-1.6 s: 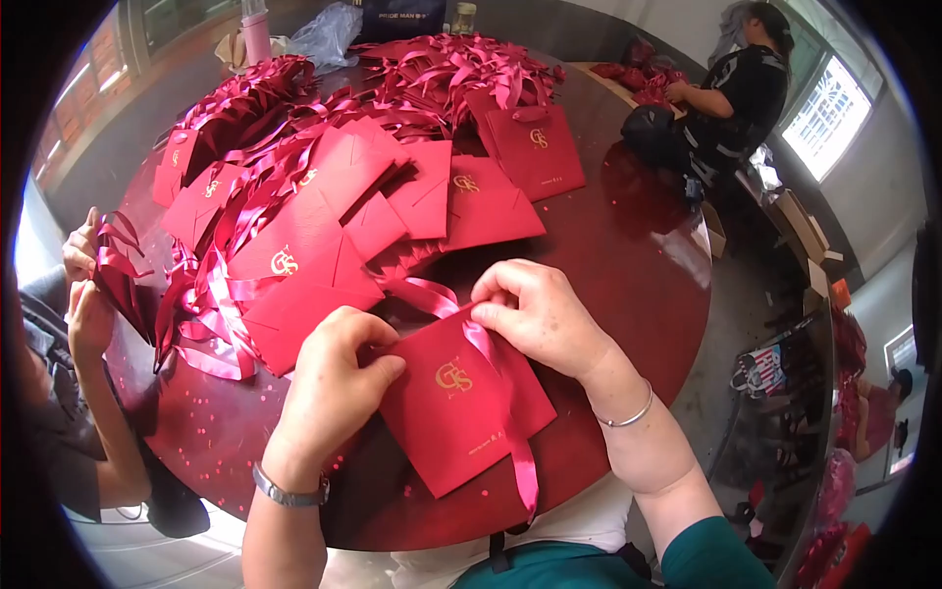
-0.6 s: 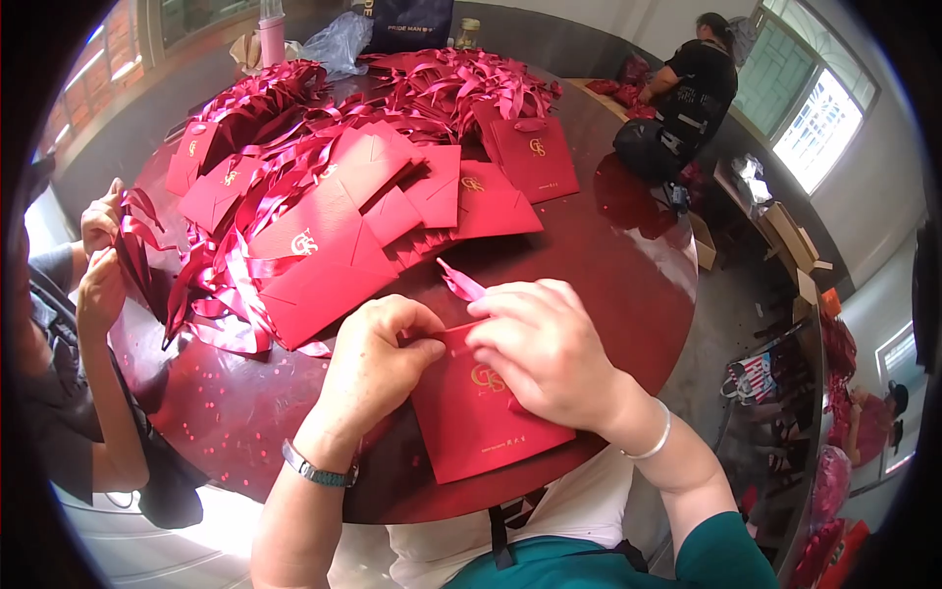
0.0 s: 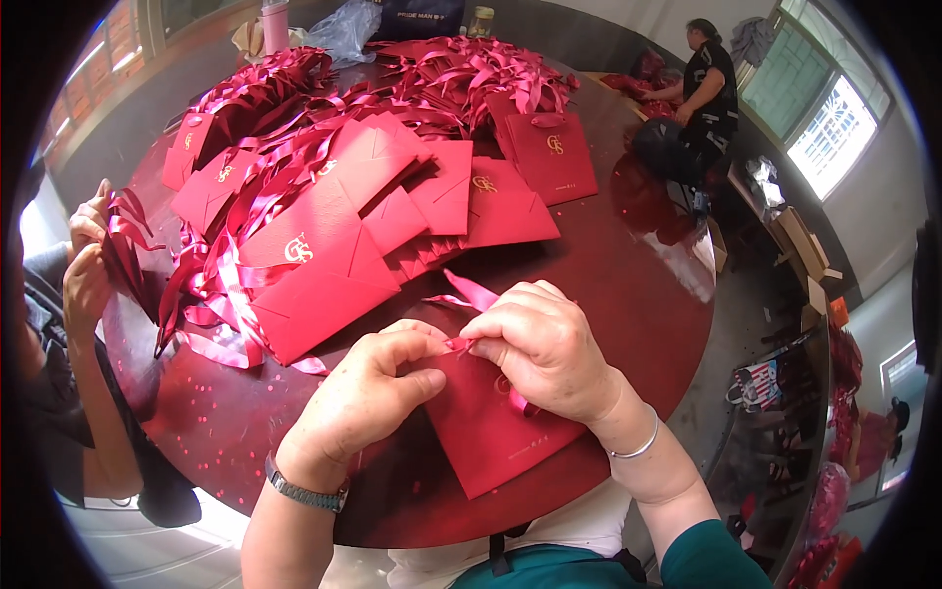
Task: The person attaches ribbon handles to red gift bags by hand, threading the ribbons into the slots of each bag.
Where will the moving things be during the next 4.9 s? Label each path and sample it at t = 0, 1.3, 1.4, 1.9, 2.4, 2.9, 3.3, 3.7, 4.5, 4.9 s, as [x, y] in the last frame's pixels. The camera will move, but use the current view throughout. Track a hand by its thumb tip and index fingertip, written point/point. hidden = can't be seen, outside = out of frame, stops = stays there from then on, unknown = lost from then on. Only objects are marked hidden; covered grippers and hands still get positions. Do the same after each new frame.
red gift bag with gold logo: [493, 415] [500, 372] [499, 381] [500, 391] [495, 385] [498, 375] [496, 365] [504, 374] [505, 411] [533, 431]
pink satin ribbon: [515, 395] [528, 313] [527, 314] [531, 318] [537, 318] [524, 307] [513, 294] [513, 333] [512, 408] [467, 354]
left hand: [442, 380]/[452, 360] [446, 365]/[453, 347] [447, 365]/[458, 347] [447, 368]/[458, 359] [446, 369]/[458, 352] [442, 372]/[458, 343] [442, 364]/[453, 331] [446, 363]/[460, 328] [458, 399]/[464, 389] [382, 333]/[387, 330]
right hand: [477, 347]/[474, 336] [484, 354]/[493, 359] [487, 344]/[496, 350] [488, 346]/[494, 347] [486, 360]/[490, 363] [486, 361]/[497, 367] [472, 349]/[488, 361] [470, 342]/[478, 348] [497, 382]/[491, 376] [525, 378]/[524, 372]

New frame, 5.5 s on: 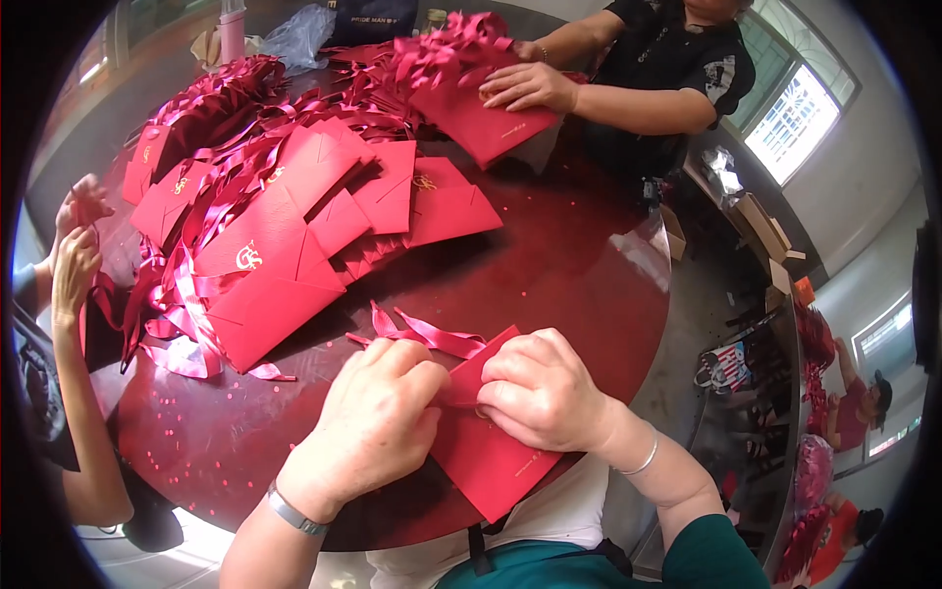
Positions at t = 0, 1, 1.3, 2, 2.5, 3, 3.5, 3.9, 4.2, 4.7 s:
red gift bag with gold logo: [493, 430] [504, 430] [483, 440] [499, 438] [506, 440] [577, 405] [573, 240] [550, 201] stops
pink satin ribbon: [386, 327] [460, 397] [423, 381] [477, 372] [469, 355] [531, 346] [594, 217] [532, 170] stops
red gift bag with gold logo: [268, 283] [268, 283] [268, 283] [268, 283] [268, 283] [268, 283] [268, 283] [268, 283] [271, 270] [464, 330]
left hand: [424, 401]/[440, 385] [419, 391]/[426, 378] [392, 369]/[396, 362] [462, 378]/[463, 368] [462, 402]/[464, 377] [463, 387]/[462, 339] [445, 366]/[447, 331] [404, 330]/[401, 295] [325, 317]/[275, 252] [395, 334]/[383, 290]
right hand: [493, 406]/[489, 395] [470, 367]/[461, 356] [452, 395]/[452, 388] [469, 334]/[486, 336] [473, 302]/[480, 310] [574, 340]/[565, 317] [603, 254]/[601, 243] [609, 217]/[624, 192] [472, 240]/[465, 211] [486, 301]/[469, 265]

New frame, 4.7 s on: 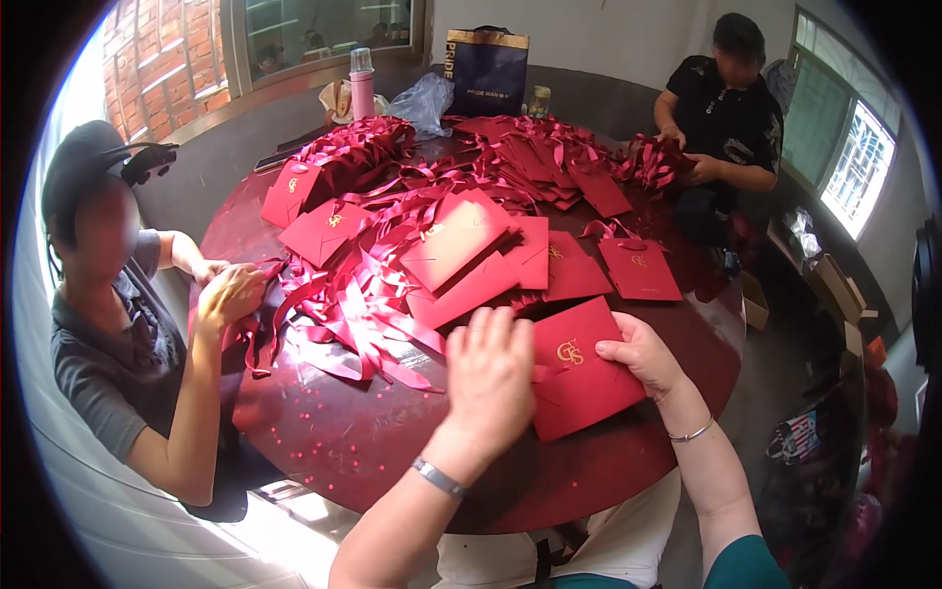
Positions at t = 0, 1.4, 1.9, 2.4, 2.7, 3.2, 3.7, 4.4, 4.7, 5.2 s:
red gift bag with gold logo: [577, 368] [587, 397] [587, 397] [587, 397] [592, 400] [578, 412] [545, 427] [543, 433] [543, 432] [558, 443]
pink satin ribbon: [542, 374] [594, 381] [607, 388] [677, 354] [673, 343] [659, 336] [638, 343] [631, 353] [629, 351] [610, 416]
left hand: [526, 365]/[522, 329] [524, 424]/[534, 409] [551, 402]/[560, 382] [553, 346]/[559, 326] [563, 369]/[559, 347] [546, 381]/[543, 354] [525, 392]/[526, 370] [521, 383]/[525, 369] [523, 383]/[526, 370] [548, 397]/[559, 374]
right hand: [596, 347]/[584, 319] [661, 337]/[649, 345] [659, 355]/[657, 327] [613, 350]/[611, 332] [614, 334]/[614, 333] [598, 362]/[599, 355] [556, 376]/[562, 372] [553, 382]/[559, 384] [546, 383]/[550, 380] [563, 359]/[556, 359]

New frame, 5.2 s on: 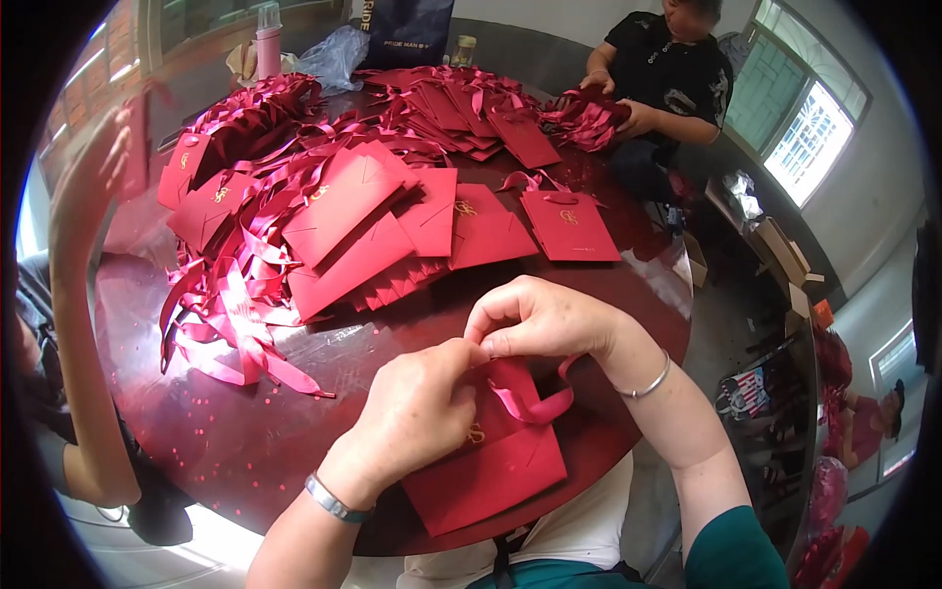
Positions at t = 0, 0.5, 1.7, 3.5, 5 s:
red gift bag with gold logo: [480, 448] [475, 452] hidden [463, 457] [477, 391]
pink satin ribbon: [542, 409] [570, 401] [582, 354] [574, 390] [534, 320]
left hand: [463, 390]/[475, 360] [474, 403]/[491, 376] [433, 383]/[445, 371] [450, 383]/[451, 362] [421, 371]/[424, 354]
right hand: [478, 343]/[470, 341] [506, 384]/[510, 380] [440, 355]/[439, 370] [692, 387]/[678, 375] [471, 364]/[469, 353]

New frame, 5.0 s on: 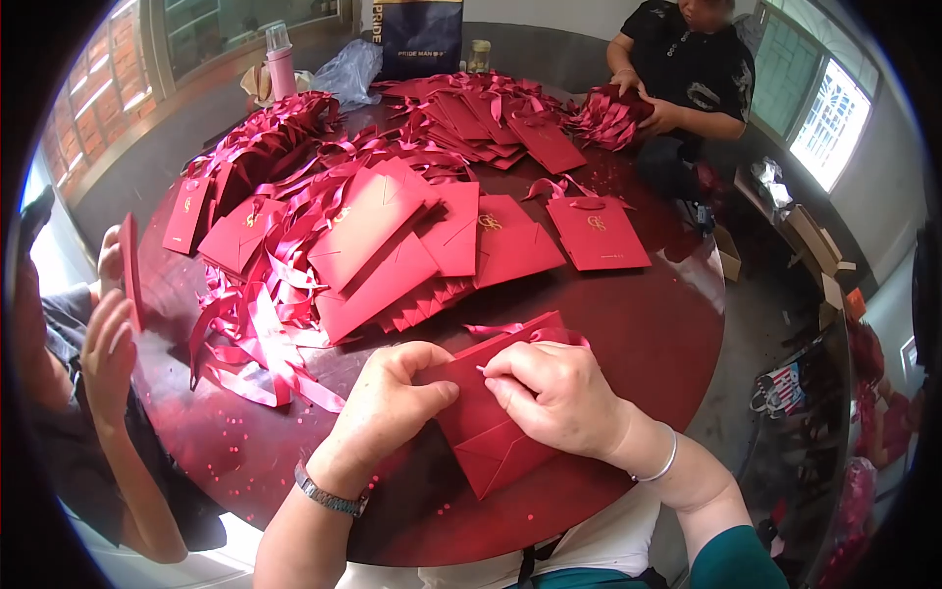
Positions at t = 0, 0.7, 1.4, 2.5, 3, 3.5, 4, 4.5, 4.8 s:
red gift bag with gold logo: [503, 408] [506, 413] [509, 394] [514, 424] [514, 419] [515, 430] [507, 406] [506, 418] [513, 381]
pink satin ribbon: [559, 337] [558, 341] [540, 320] [567, 351] [565, 345] [559, 346] [543, 332] [527, 318] [541, 311]
left hand: [449, 389]/[452, 371] [460, 388]/[468, 375] [459, 384]/[462, 353] [461, 385]/[479, 375] [459, 382]/[476, 372] [457, 385]/[467, 363] [467, 366]/[467, 350] [453, 348]/[456, 345] [456, 380]/[463, 369]
right hand: [497, 382]/[495, 372] [488, 385]/[491, 380] [485, 371]/[485, 363] [491, 387]/[486, 383] [490, 382]/[489, 379] [485, 400]/[491, 402] [479, 356]/[475, 331] [477, 376]/[471, 356] [480, 389]/[479, 373]

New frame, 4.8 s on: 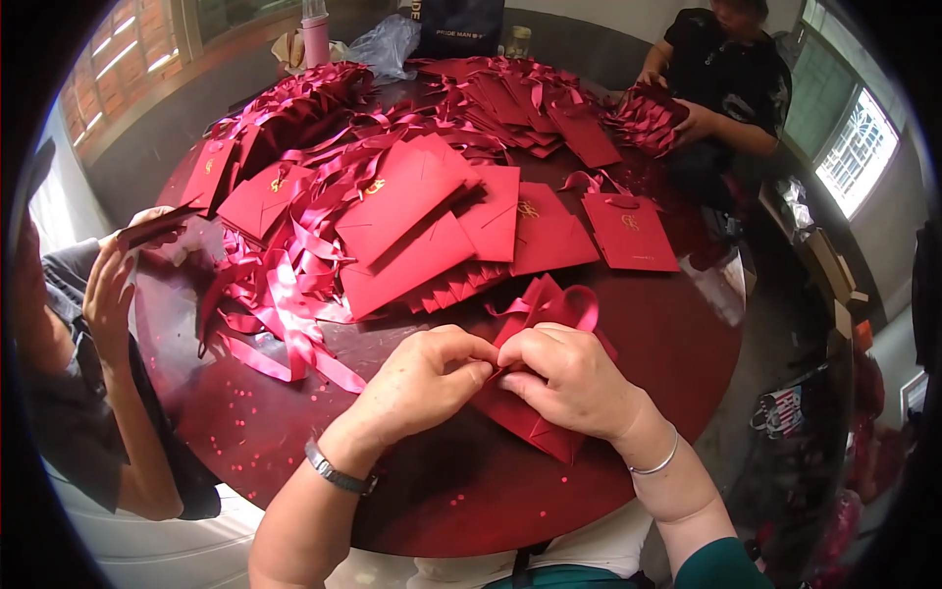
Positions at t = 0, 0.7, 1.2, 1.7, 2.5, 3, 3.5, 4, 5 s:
red gift bag with gold logo: [542, 375] [546, 402] [555, 415] [544, 455] [562, 486] [571, 490] [531, 478] [543, 473] [508, 420]
pink satin ribbon: [577, 306] [452, 353] [533, 365] [553, 411] [563, 415] [556, 411] [537, 363] [533, 352] [525, 327]
pink satin ribbon: [336, 371] [336, 371] [336, 371] [336, 371] [336, 371] [336, 371] [336, 371] [346, 355] [688, 430]
left hand: [483, 369]/[491, 358] [394, 315]/[400, 301] [503, 375]/[495, 368] [516, 402]/[529, 394] [537, 452]/[564, 439] [540, 450]/[570, 421] [529, 419]/[524, 415] [534, 418]/[545, 379] [466, 385]/[480, 369]
right hand: [507, 380]/[509, 364] [506, 397]/[502, 368] [539, 328]/[531, 317] [522, 373]/[538, 381] [502, 388]/[524, 401] [509, 362]/[536, 369] [547, 306]/[535, 309] [402, 386]/[396, 385] [537, 358]/[525, 353]

